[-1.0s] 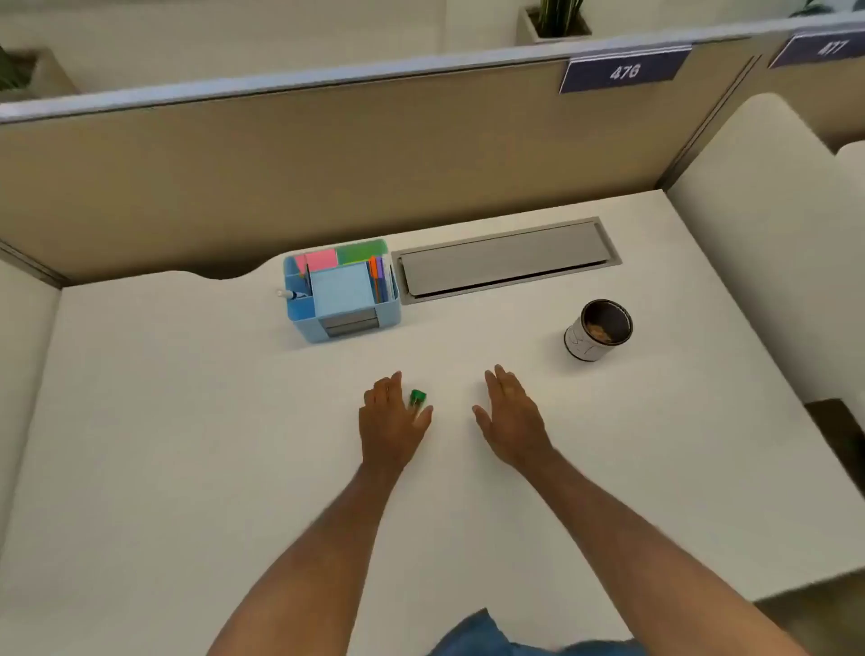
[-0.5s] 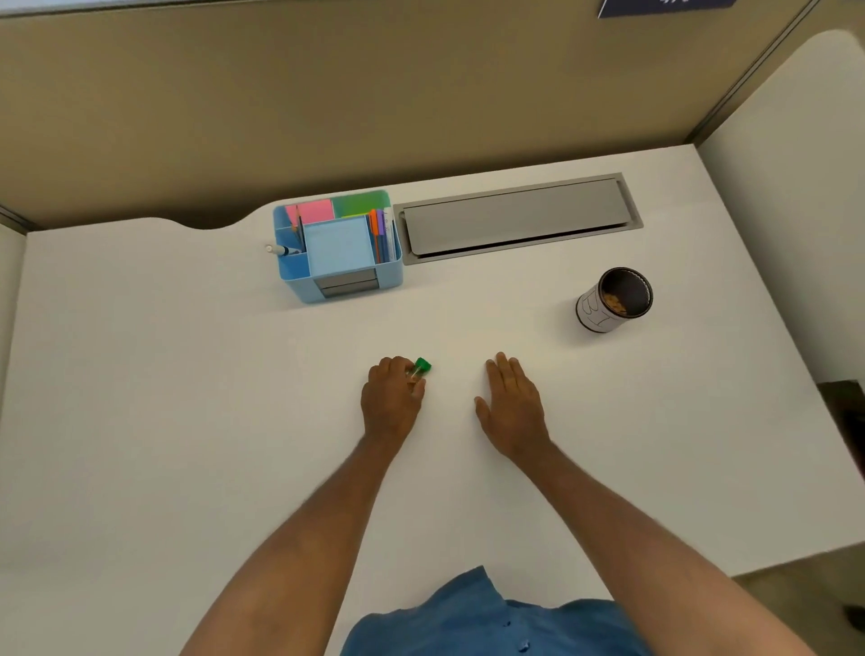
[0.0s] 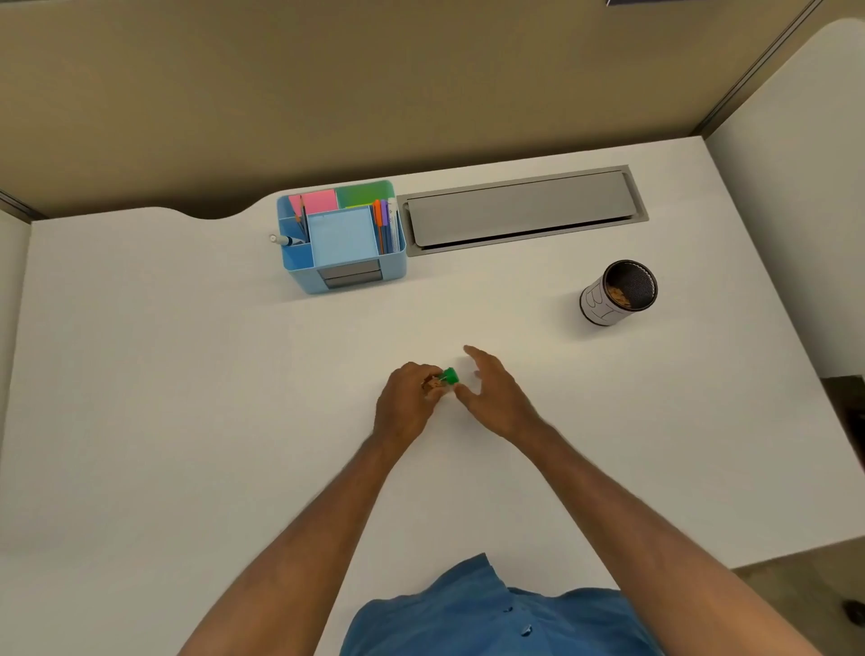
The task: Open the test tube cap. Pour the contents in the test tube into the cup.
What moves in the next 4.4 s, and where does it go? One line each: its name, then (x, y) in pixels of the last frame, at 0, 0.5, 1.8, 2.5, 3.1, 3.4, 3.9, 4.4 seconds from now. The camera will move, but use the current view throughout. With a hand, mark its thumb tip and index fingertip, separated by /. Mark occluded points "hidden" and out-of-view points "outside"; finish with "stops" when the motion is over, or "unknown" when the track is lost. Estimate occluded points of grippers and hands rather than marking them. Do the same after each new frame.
clear test tube: (434, 383) (438, 395) (438, 390) (428, 386) (460, 384) (526, 374) (663, 290) (657, 295)
green test tube cap: (449, 376) (456, 389) (457, 383) (482, 368) stops
left hand: (443, 387)/(441, 375) (442, 399)/(448, 389) (442, 393)/(446, 385) (431, 393)/(432, 377) (470, 390)/(470, 373) (525, 384)/(525, 363) (596, 332)/(580, 308) (642, 306)/(616, 262)
right hand: (458, 388)/(467, 352) (453, 401)/(451, 388) (455, 395)/(455, 383) (478, 380)/(476, 370) (495, 392)/(498, 367) (522, 390)/(530, 368) (662, 306)/(663, 288) (652, 306)/(655, 286)

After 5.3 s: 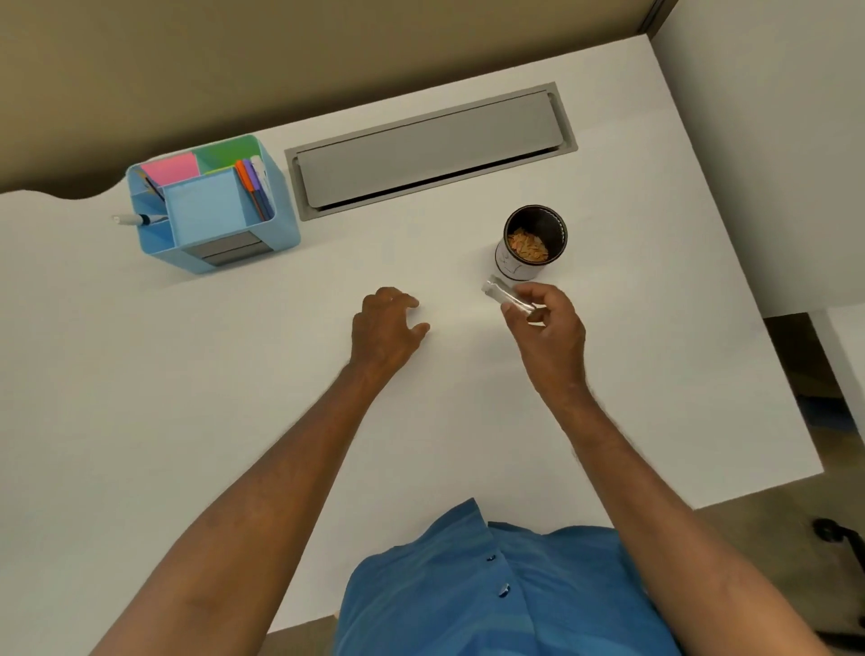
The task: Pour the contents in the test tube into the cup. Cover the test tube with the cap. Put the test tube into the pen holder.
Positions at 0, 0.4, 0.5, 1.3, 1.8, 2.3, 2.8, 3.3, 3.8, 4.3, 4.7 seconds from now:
clear test tube: (512, 299) (441, 363) (431, 368) (345, 404) (305, 416) (297, 418) (288, 423) (292, 412) (284, 386) hidden hidden
green test tube cap: (377, 338) (375, 339) (372, 340) (317, 393) (281, 402) (272, 415) (267, 424) (270, 414) (255, 383) (139, 224) (148, 227)
left hand: (420, 330)/(408, 309) (376, 345)/(378, 331) (376, 349)/(372, 330) (311, 396)/(314, 390) (272, 405)/(277, 398) (261, 420)/(268, 404) (260, 429)/(266, 417) (266, 423)/(270, 409) (250, 384)/(251, 374) (111, 244)/(117, 246) (135, 242)/(131, 240)
right hand: (503, 312)/(511, 296) (439, 374)/(441, 357) (431, 378)/(433, 362) (351, 416)/(350, 396) (306, 428)/(304, 406) (300, 429)/(295, 409) (287, 433)/(280, 417) (292, 422)/(285, 404) (274, 393)/(267, 375) (139, 248)/(125, 213) (137, 241)/(136, 222)

